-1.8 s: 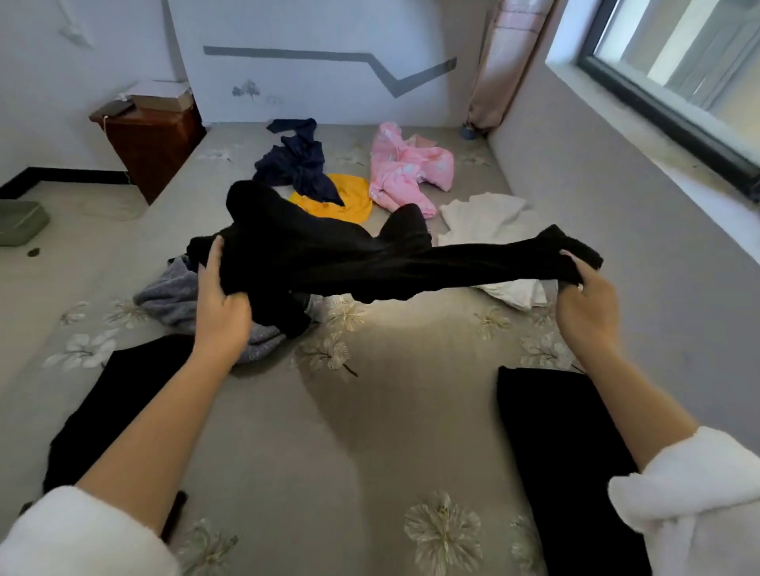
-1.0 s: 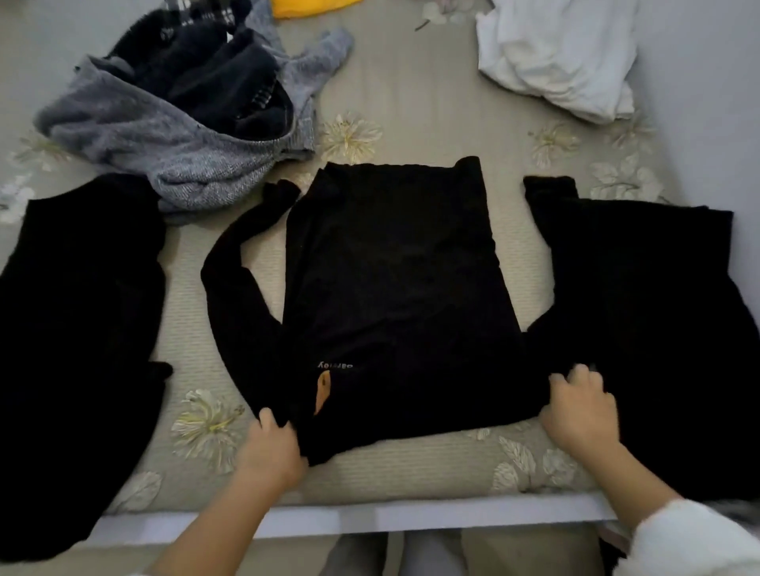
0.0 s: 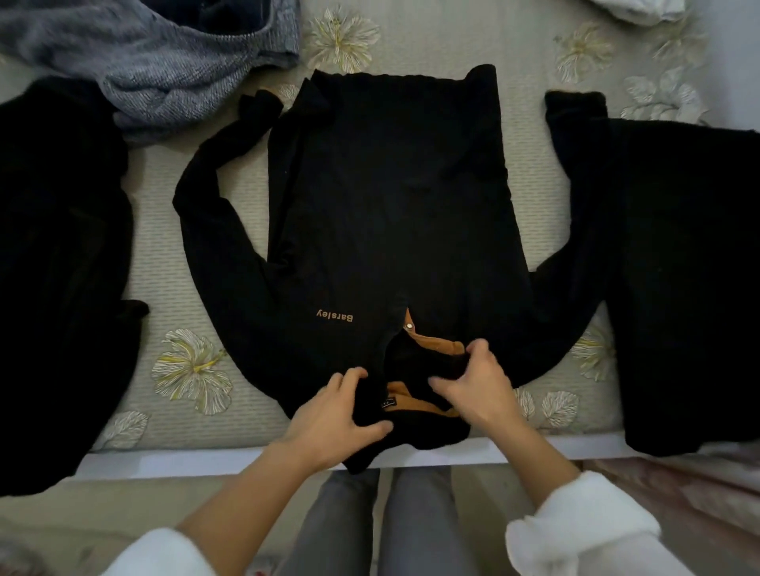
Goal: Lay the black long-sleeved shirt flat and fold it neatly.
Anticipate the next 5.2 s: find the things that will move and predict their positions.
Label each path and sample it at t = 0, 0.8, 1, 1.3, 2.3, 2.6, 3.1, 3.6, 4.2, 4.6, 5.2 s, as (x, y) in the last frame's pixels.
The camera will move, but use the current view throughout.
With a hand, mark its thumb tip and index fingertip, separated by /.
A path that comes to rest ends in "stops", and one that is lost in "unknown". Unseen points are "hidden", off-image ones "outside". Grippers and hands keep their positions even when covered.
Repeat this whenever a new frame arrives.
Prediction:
black long-sleeved shirt with tan trim: (398, 249) (391, 250) (390, 221) (389, 197) (390, 207) (393, 212) (455, 188) (398, 217) (400, 225) (402, 226) (399, 216)
left hand: (389, 418)/(369, 364) (322, 167)/(315, 147) (306, 120)/(278, 87) (265, 58)/(280, 77) (481, 238)/(470, 204) (507, 268)/(493, 238) (529, 288)/(512, 250) (520, 348)/(503, 337) (371, 178)/(380, 171) (369, 142)/(345, 123) (324, 112)/(323, 119)
right hand: (435, 372)/(464, 351) (463, 174)/(459, 173) (476, 118)/(487, 109) (496, 79)/(495, 83) (574, 166)/(586, 142) (602, 147)/(612, 154) outside (498, 176)/(477, 163) (456, 248)/(450, 222) (439, 282)/(422, 266) (461, 226)/(465, 219)

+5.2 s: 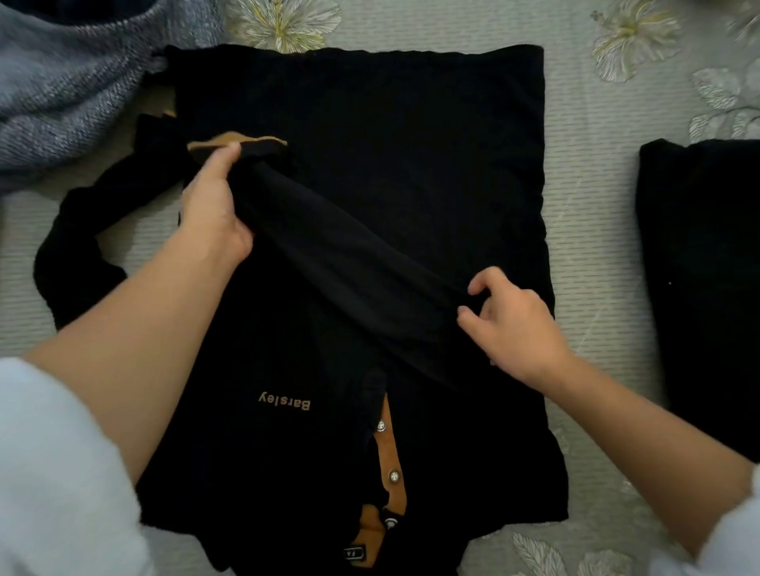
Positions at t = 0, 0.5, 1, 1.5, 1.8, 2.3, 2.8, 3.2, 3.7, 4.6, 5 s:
black long-sleeved shirt with tan trim: (368, 291) (366, 291) (358, 320) (344, 326) (314, 335) (321, 321) (294, 323) (320, 310) (340, 294) (360, 303) (355, 316)
left hand: (247, 143)/(253, 150) (277, 192)/(237, 143) (208, 382)/(179, 337) (115, 359)/(119, 363) (57, 429)/(55, 421) (152, 396)/(125, 366) (145, 394)/(121, 373) (169, 403)/(163, 377) (211, 422)/(206, 383) (268, 405)/(253, 348) (276, 497)/(276, 421)
right hand: (458, 304)/(464, 291) (448, 344)/(455, 299) (328, 429)/(332, 356) (233, 461)/(221, 400) (238, 481)/(221, 418) (155, 252)/(172, 246) (143, 153)/(134, 156) (160, 218)/(197, 183) (368, 54)/(389, 76) (351, 316)/(355, 246) (445, 474)/(433, 400)

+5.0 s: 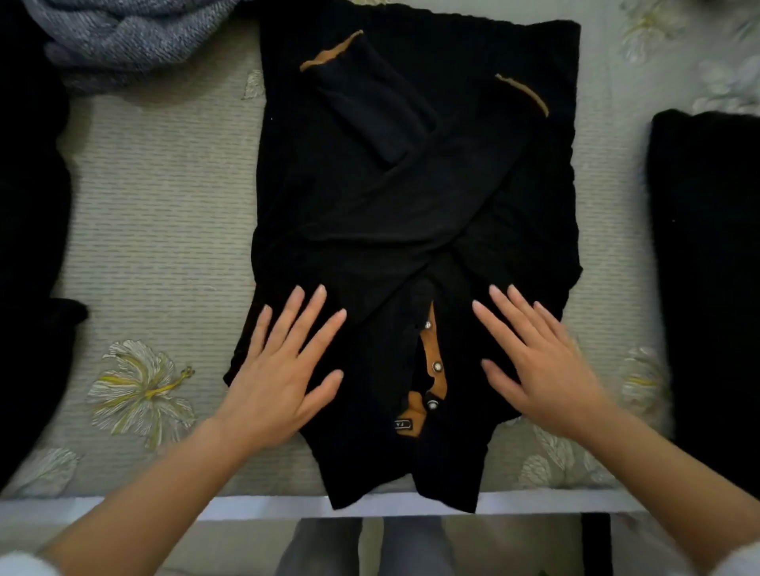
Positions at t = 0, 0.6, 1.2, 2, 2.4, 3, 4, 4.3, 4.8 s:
black long-sleeved shirt with tan trim: (416, 226) (425, 232) (435, 358) (417, 259) (419, 253) (421, 278) (400, 275) (385, 271) (333, 294)
left hand: (340, 370)/(340, 310) (353, 419)/(362, 402) (351, 544)/(354, 523) (312, 259)/(281, 228) (282, 318)/(271, 330) (241, 374)/(230, 368) (559, 368)/(528, 324) (531, 365)/(532, 331) (290, 408)/(294, 350)
right hand: (485, 360)/(477, 300) (506, 388)/(461, 347) (509, 494)/(513, 512) (533, 265)/(554, 241) (551, 329)/(564, 342) (572, 411)/(588, 392) (495, 234)/(570, 185) (508, 221)/(552, 181) (313, 169)/(332, 47)

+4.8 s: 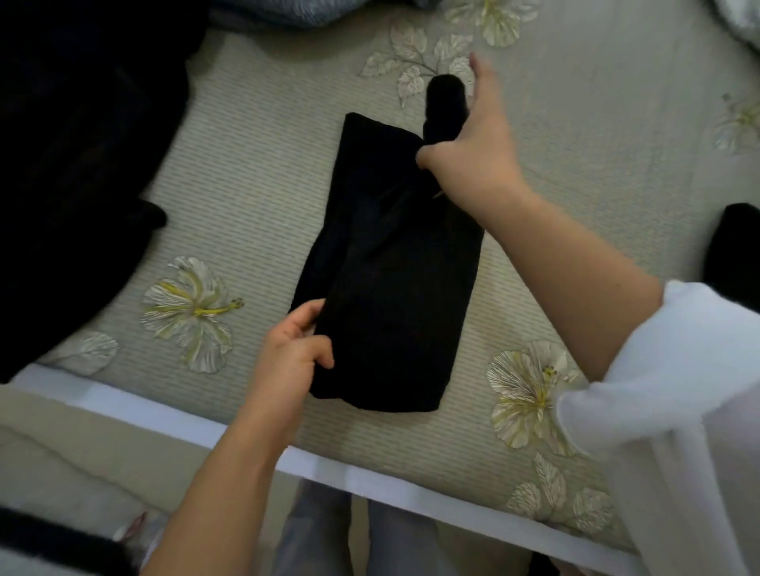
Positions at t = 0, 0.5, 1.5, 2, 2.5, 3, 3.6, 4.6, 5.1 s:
black long-sleeved shirt with tan trim: (392, 273) (397, 255) (357, 318) (361, 322) (366, 321) (351, 330) (560, 392) (632, 382) (722, 334)
left hand: (333, 360)/(356, 309) (338, 354)/(336, 353) (187, 282)/(210, 303) (288, 326)/(274, 284) (278, 328)/(249, 279) (250, 344)/(250, 333) (645, 335)/(653, 324) outside outside
right hand: (421, 155)/(476, 53) (439, 219)/(452, 224) (470, 248)/(477, 255) (392, 315)/(400, 273) (446, 297)/(466, 270) (447, 329)/(446, 322) outside outside outside

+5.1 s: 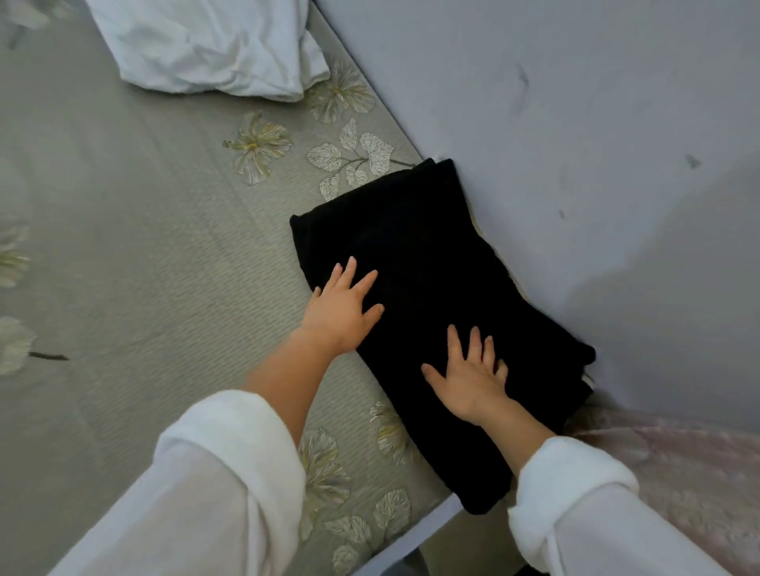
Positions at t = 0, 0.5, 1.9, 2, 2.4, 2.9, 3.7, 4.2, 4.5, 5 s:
left hand: (381, 301)/(371, 262) (135, 545)/(129, 510) outside outside outside outside outside outside unknown
right hand: (426, 360)/(456, 322) (211, 516)/(220, 465) outside outside outside outside outside unknown

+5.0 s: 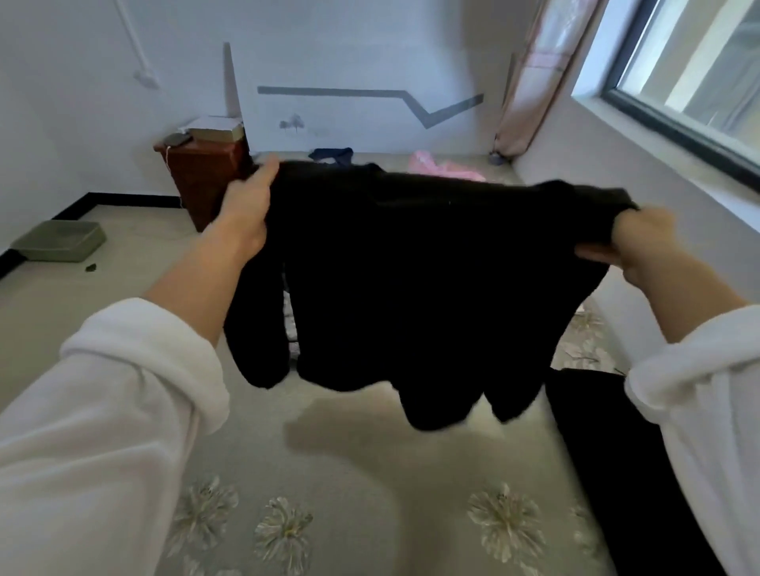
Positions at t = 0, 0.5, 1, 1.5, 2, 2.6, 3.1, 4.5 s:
plain black long-sleeved shirt: (427, 285) (396, 340) (407, 441) (410, 442) (412, 442) (442, 432) (392, 447) (411, 458)
left hand: (278, 150)/(283, 170) (272, 352)/(256, 333) (301, 538)/(285, 554) (384, 548)/(363, 535) (521, 512)/(505, 476) (541, 526)/(511, 481) (552, 545)/(509, 497) (384, 409)/(380, 411)
right hand: (614, 217)/(589, 220) (586, 375)/(572, 355) (537, 555)/(527, 535) (547, 555)/(539, 547) (585, 423)/(596, 419) (613, 395)/(601, 381) (465, 383)/(461, 352) (437, 407)/(443, 393)

